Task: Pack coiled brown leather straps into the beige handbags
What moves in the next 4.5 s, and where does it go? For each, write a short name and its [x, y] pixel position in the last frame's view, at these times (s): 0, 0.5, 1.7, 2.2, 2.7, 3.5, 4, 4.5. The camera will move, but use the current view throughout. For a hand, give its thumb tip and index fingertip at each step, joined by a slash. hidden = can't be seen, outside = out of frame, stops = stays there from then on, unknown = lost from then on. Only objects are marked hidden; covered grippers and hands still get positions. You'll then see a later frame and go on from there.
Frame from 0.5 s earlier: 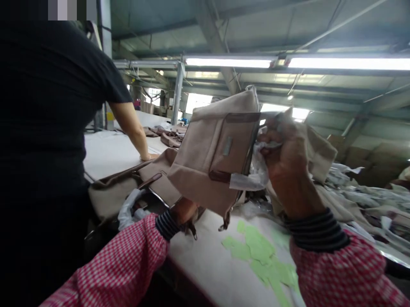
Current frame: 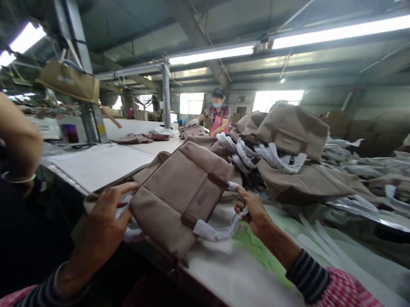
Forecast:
beige handbag with wrapped handles: [179, 198] [172, 192] [171, 200] [172, 197] [173, 189] [170, 196] [168, 201] [172, 199]
left hand: [133, 205]/[138, 187] [195, 209]/[193, 218] [176, 187]/[183, 174] [180, 184]/[188, 171] [181, 162]/[176, 162] [178, 165]/[177, 164] unknown
right hand: [234, 183]/[238, 194] [237, 170]/[230, 183] [200, 182]/[199, 180] [202, 178]/[201, 180] [203, 175]/[205, 170] [197, 178]/[200, 174] [191, 172]/[191, 176] [194, 174]/[192, 176]

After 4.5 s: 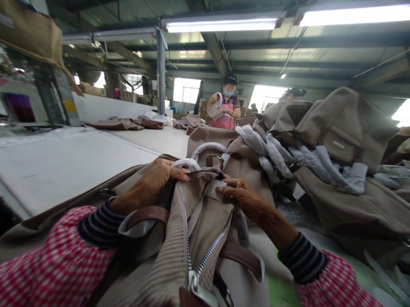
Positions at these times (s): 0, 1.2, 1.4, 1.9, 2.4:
beige handbag with wrapped handles: [183, 239] [171, 260] [176, 274] [196, 277] [198, 273]
right hand: [217, 190]/[212, 192] [225, 202]/[223, 204] [291, 235]/[283, 235] outside [303, 290]/[298, 302]

